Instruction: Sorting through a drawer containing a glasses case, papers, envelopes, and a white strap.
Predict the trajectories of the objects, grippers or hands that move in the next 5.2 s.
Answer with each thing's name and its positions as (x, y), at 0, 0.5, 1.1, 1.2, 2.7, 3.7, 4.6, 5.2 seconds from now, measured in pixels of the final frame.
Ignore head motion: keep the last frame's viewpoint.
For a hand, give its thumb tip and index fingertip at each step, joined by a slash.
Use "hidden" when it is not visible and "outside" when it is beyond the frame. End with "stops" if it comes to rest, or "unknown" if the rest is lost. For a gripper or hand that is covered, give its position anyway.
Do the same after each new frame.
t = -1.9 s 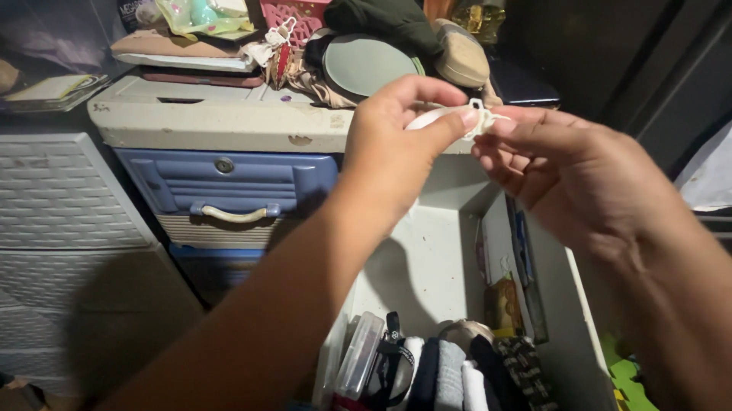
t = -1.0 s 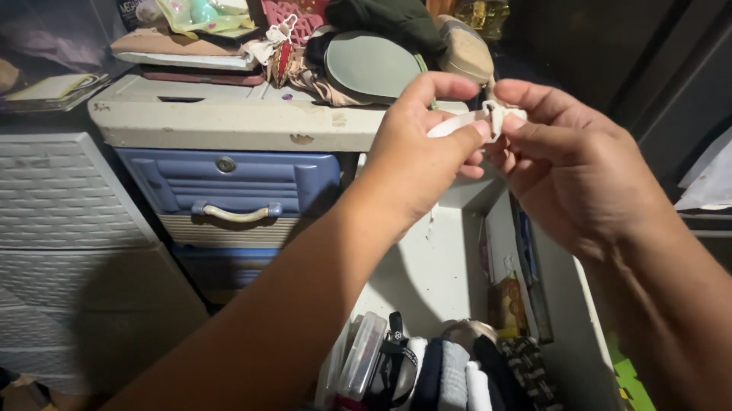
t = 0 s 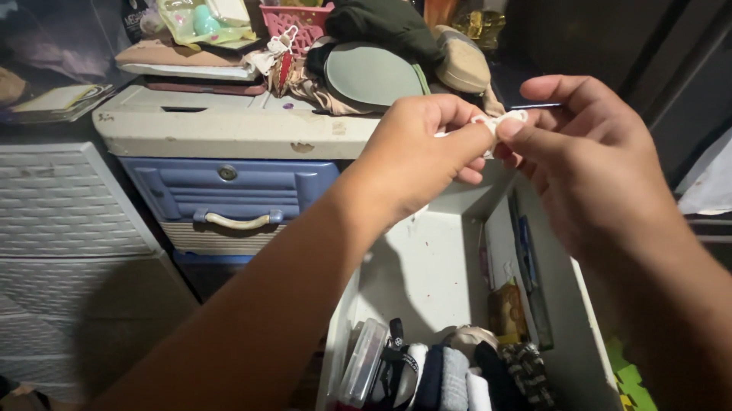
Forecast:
white elastic strap with clips: (486, 123) (465, 115) (471, 123) (471, 122) (461, 138) (472, 106) (499, 104) (481, 108)
left hand: (492, 127)/(489, 144) (477, 133)/(481, 136) (483, 142)/(488, 147) (485, 142)/(486, 151) (490, 154)/(495, 135) (492, 108)/(468, 119) (483, 78)/(489, 61) (456, 94)/(469, 77)
right hand: (506, 124)/(528, 93) (499, 111)/(524, 80) (502, 125)/(507, 108) (504, 122)/(513, 106) (497, 136)/(514, 112) (456, 150)/(446, 143) (481, 104)/(486, 99) (463, 110)/(462, 115)

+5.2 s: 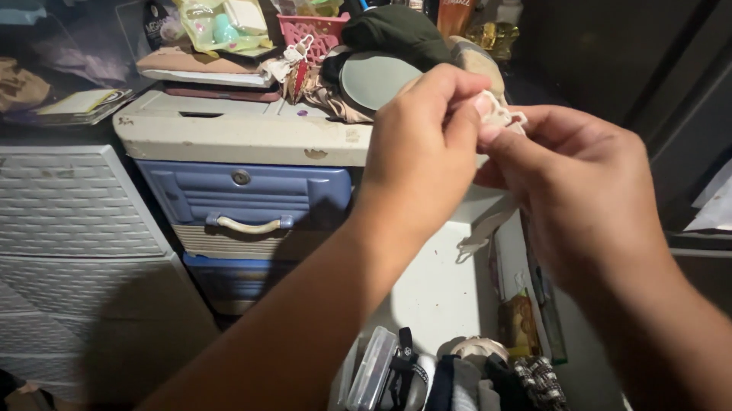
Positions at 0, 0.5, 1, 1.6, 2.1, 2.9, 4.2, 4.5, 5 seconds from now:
white elastic strap with clips: (499, 119) (494, 190) (493, 193) (509, 183) (513, 161) (452, 166) outside (325, 26) (313, 32)
left hand: (474, 104)/(487, 88) (453, 112)/(460, 101) (455, 122)/(463, 93) (469, 131)/(478, 93) (483, 123)/(487, 89) (379, 106)/(386, 77) (260, 10)/(270, 4) (283, 54)/(294, 45) (300, 55)/(303, 45)
right hand: (481, 121)/(479, 125) (475, 154)/(454, 157) (473, 155)/(460, 155) (489, 139)/(489, 144) (503, 127)/(508, 139) (482, 188)/(445, 194) (327, 1)/outside outside (547, 155)/(526, 150)

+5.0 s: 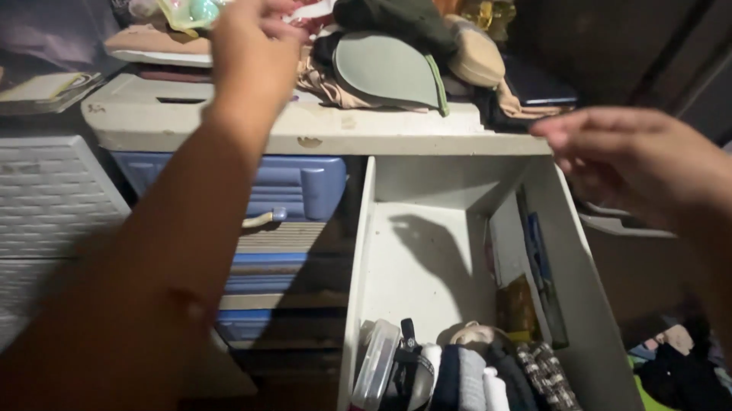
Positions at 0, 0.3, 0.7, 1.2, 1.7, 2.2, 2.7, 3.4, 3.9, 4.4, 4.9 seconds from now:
beige folded cloth: (471, 335) (471, 335) (476, 336) (481, 337) (524, 227) (526, 170) outside hidden hidden hidden hidden
left hand: (298, 36)/(301, 24) (456, 166)/(447, 218) (529, 371)/(562, 346) (492, 328)/(479, 315) (510, 214)/(514, 199) (530, 131)/(504, 150) outside outside outside outside (558, 347)/(577, 340)
right hand: (558, 140)/(535, 135) (547, 173)/(566, 213) (556, 193)/(537, 205) (550, 203)/(535, 209) (559, 194)/(536, 186) (563, 127)/(551, 154) outside outside outside outside (600, 198)/(581, 202)

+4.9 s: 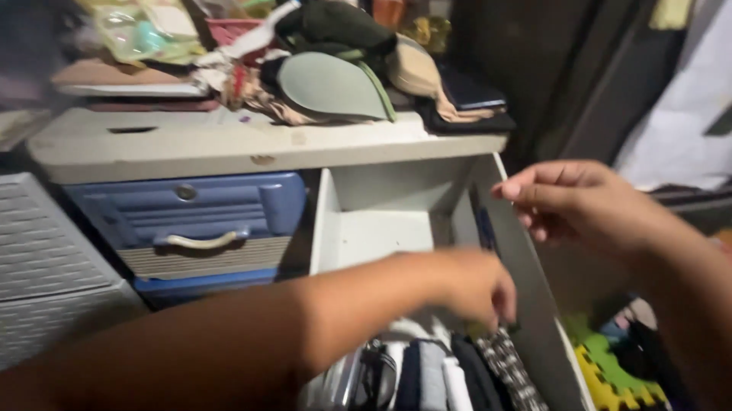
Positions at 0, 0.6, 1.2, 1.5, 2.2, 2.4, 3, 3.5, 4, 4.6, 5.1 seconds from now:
black and white patterned cloth: (509, 368) (492, 205) (503, 75) outside (374, 3) (374, 3) (374, 3) (374, 3) hidden hidden hidden
white window envelope: (464, 223) (464, 223) (464, 223) (464, 223) (464, 223) (464, 223) (463, 277) (469, 266) (458, 267) (459, 198) (488, 199)
stack of cards and photos: (485, 226) (485, 226) (485, 226) (485, 226) (485, 226) (485, 226) (450, 209) (421, 226) (383, 249) (380, 214) (379, 223)
left hand: (494, 329)/(511, 321) (462, 200)/(455, 213) (378, 109)/(370, 126) (350, 125)/(358, 136) (393, 169)/(392, 181) (433, 189)/(427, 224) (461, 257)/(472, 228) (444, 222)/(412, 178) (392, 215)/(363, 193) (372, 197)/(385, 177) (364, 217)/(368, 185)
right hand: (510, 193)/(498, 198) (576, 166)/(489, 211) (538, 83)/(537, 81) outside outside (460, 95)/(485, 120) (537, 196)/(540, 229) (493, 223)/(484, 238) (474, 264)/(450, 240) (477, 195)/(469, 194) (524, 175)/(503, 175)

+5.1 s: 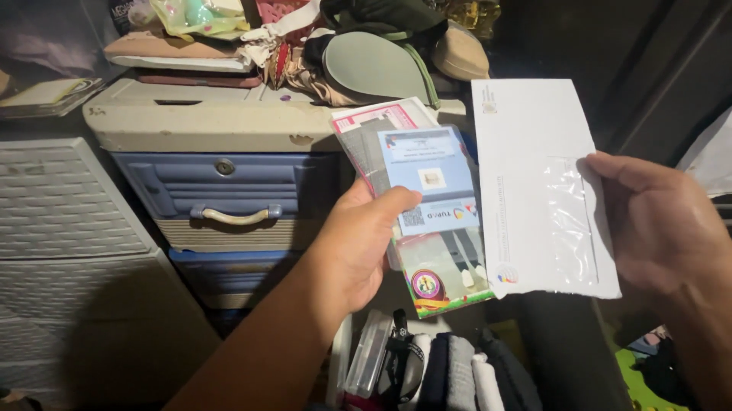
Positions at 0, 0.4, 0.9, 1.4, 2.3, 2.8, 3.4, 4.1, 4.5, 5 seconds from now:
white window envelope: (542, 190) (566, 195) (497, 229) (495, 231) (505, 231) (553, 206) (525, 265) (515, 263) (524, 283) (529, 269)
stack of cards and photos: (421, 208) (415, 193) (405, 203) (433, 205) (446, 197) (515, 128) (435, 288) (428, 249) (430, 277) (451, 237)
white paper with cartoon drawing: hidden hidden hidden (391, 135) (404, 108) (416, 185) (449, 174) (495, 149) (482, 181) (493, 143)
left hand: (415, 197)/(419, 166) (425, 200)/(412, 166) (386, 171)/(405, 171) (425, 185)/(413, 162) (356, 157)/(367, 135) (376, 161)/(391, 131) (421, 150)/(422, 118) (428, 155)/(421, 135) (408, 76)/(405, 126) (367, 126)/(379, 122)
right hand: (587, 165)/(563, 164) (585, 179)/(560, 182) (519, 213)/(503, 207) (527, 213)/(509, 199) (534, 218)/(516, 203) (575, 199)/(564, 175) (537, 199)/(515, 191) (534, 175)/(520, 189) (512, 193)/(512, 190) (565, 193)/(563, 194)

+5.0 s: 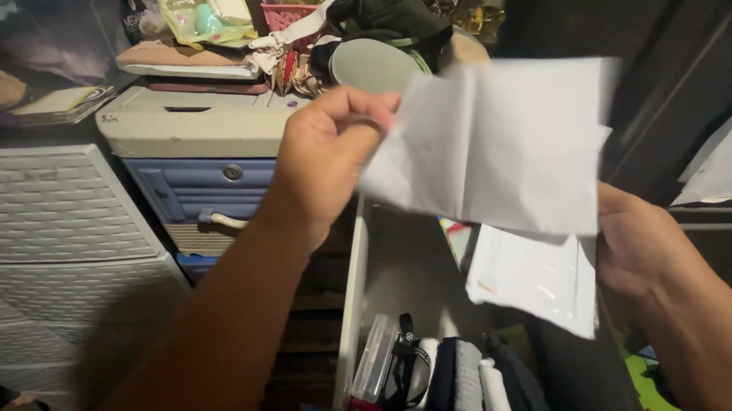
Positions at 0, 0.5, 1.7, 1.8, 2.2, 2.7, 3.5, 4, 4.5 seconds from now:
white window envelope: (535, 272) (575, 119) (541, 281) (532, 286) (494, 282) (463, 232) (417, 278) (315, 213) (233, 218)
stack of cards and photos: (456, 240) hidden (473, 257) (467, 266) (438, 239) (401, 205) (328, 287) (217, 235) (121, 230)
white paper with cartoon drawing: (498, 146) (502, 213) (531, 148) (527, 150) (496, 180) (385, 115) (446, 203) (172, 108) (20, 37)
left hand: (372, 130)/(384, 126) (355, 227)/(381, 230) (420, 149)/(426, 155) (426, 154)/(417, 152) (473, 181)/(459, 117) (355, 109)/(357, 70) (453, 240)/(453, 181) (137, 11)/(189, 38) (39, 42)/outside
right hand: (571, 196)/(568, 197) (582, 161)/(562, 187) (574, 171)/(558, 167) (566, 175)/(552, 172) (520, 199)/(513, 196) (480, 199)/(464, 185) (422, 206)/(435, 204) (313, 159)/(287, 154) (228, 157)/(203, 153)

